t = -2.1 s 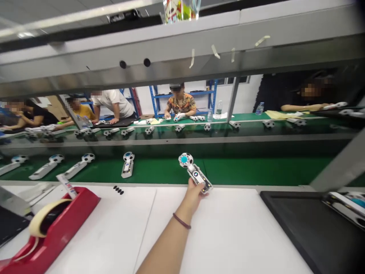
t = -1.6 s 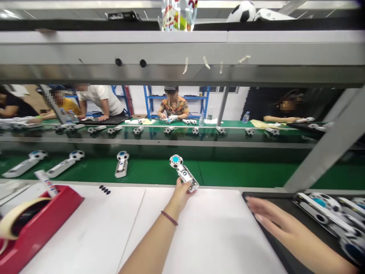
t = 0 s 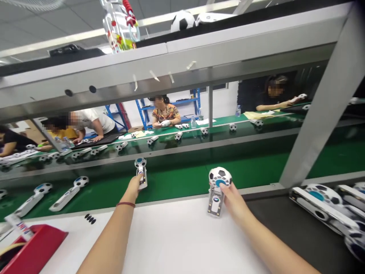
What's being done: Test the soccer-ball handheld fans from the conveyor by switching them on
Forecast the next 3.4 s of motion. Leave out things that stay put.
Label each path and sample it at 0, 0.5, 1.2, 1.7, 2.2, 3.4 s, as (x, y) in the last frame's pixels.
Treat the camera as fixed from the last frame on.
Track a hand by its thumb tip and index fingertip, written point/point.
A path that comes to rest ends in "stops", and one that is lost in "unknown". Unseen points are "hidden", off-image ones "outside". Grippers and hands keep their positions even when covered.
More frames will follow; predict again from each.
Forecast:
soccer-ball handheld fan: (217, 191) (220, 195) (208, 191) (211, 190) stops
soccer-ball handheld fan: (141, 173) (171, 191) (184, 203) (178, 200) (181, 200) (185, 202)
left hand: (143, 173)/(145, 175) (162, 170)/(178, 181) (183, 200)/(187, 201) (188, 211)/(185, 196) (189, 213)/(185, 196) (192, 214)/(185, 194)
right hand: (221, 182)/(219, 175) (222, 187)/(219, 179) (205, 199)/(205, 191) (211, 198)/(208, 193) (207, 200)/(208, 191) (209, 204)/(207, 190)

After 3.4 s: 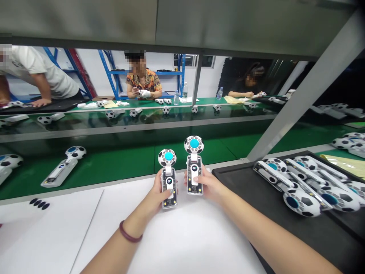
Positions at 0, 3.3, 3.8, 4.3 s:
soccer-ball handheld fan: (194, 164) (280, 136) (219, 135) (219, 135)
soccer-ball handheld fan: (168, 178) (138, 173) (171, 140) (171, 140)
soccer-ball handheld fan: (64, 166) (64, 166) (131, 146) (168, 162)
left hand: (174, 188)/(166, 170) (154, 170)/(146, 159) (141, 155)/(139, 145) (164, 174)/(163, 157)
right hand: (193, 179)/(191, 165) (254, 136)/(252, 128) (213, 131)/(222, 115) (168, 161)/(165, 159)

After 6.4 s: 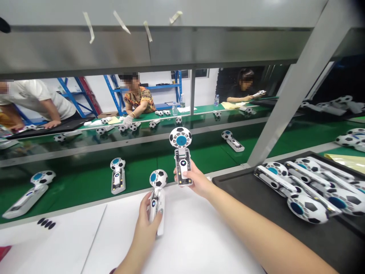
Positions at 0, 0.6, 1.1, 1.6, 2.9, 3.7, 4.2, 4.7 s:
soccer-ball handheld fan: (182, 156) (183, 157) (183, 157) (185, 157) (188, 157) (196, 149) (221, 152) (221, 152)
soccer-ball handheld fan: (157, 200) (158, 200) (158, 200) (159, 201) (161, 200) (159, 200) (136, 205) (145, 203)
soccer-ball handheld fan: (118, 175) (118, 175) (118, 175) (118, 175) (118, 175) (118, 175) (154, 169) hidden
left hand: (157, 207)/(151, 194) (158, 207)/(152, 193) (159, 207)/(153, 194) (160, 206)/(154, 194) (161, 206)/(155, 193) (153, 202)/(147, 194) (144, 204)/(141, 197) (141, 189)/(149, 186)
right hand: (182, 173)/(180, 160) (182, 173)/(180, 160) (182, 173)/(180, 161) (184, 173)/(181, 161) (184, 173)/(182, 162) (192, 162)/(196, 148) (164, 167)/(169, 160) (174, 182)/(177, 163)

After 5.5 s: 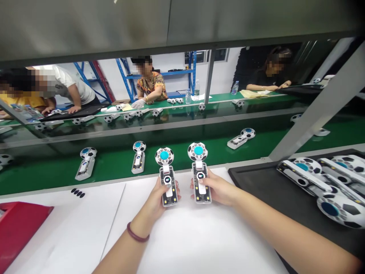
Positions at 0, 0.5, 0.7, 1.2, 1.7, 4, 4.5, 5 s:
soccer-ball handheld fan: (167, 177) (172, 176) (173, 176) (174, 177) (173, 177) hidden hidden (132, 140)
soccer-ball handheld fan: (200, 172) (206, 170) (206, 171) (205, 171) (204, 170) hidden hidden (279, 129)

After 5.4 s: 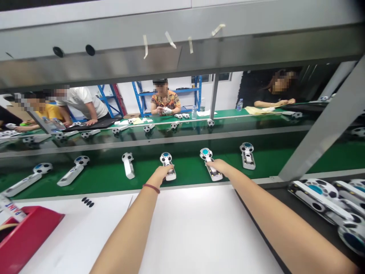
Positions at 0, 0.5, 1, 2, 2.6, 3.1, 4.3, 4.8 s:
soccer-ball handheld fan: (210, 164) hidden (228, 189) (215, 186) (215, 186) (214, 186) (246, 190) (256, 171)
soccer-ball handheld fan: (168, 166) (182, 188) (183, 195) (186, 194) (186, 193) (186, 193) (174, 200) (180, 179)
left hand: (173, 165)/(172, 168) (170, 158)/(180, 169) (182, 199)/(175, 187) (188, 205)/(184, 195) (187, 205)/(183, 194) (188, 209)/(184, 194) (165, 201)/(172, 186) unknown
right hand: (206, 164)/(208, 164) (222, 148)/(209, 158) (209, 193)/(209, 183) (211, 200)/(209, 181) (211, 201)/(209, 183) (212, 205)/(209, 182) (240, 188)/(228, 178) unknown

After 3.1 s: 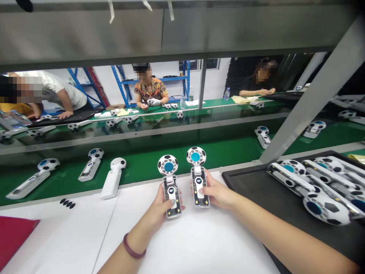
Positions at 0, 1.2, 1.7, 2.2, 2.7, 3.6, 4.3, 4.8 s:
soccer-ball handheld fan: (113, 177) (113, 177) (113, 177) (113, 177) (155, 159) (199, 144) (206, 145) (206, 145)
soccer-ball handheld fan: (198, 176) (230, 178) (240, 157) (247, 143) (230, 135) (304, 141) stops
soccer-ball handheld fan: (171, 186) (148, 200) (159, 175) (166, 160) (171, 150) stops
soccer-ball handheld fan: (91, 164) (91, 164) (91, 164) (91, 164) (91, 164) (136, 156) (152, 178) (191, 181)
soccer-ball handheld fan: (33, 178) (33, 178) (33, 178) (33, 178) (33, 178) (33, 178) (33, 178) (108, 167)
left hand: (176, 199)/(172, 185) (149, 195)/(157, 178) unknown
right hand: (199, 192)/(197, 171) (225, 175)/(214, 165) unknown

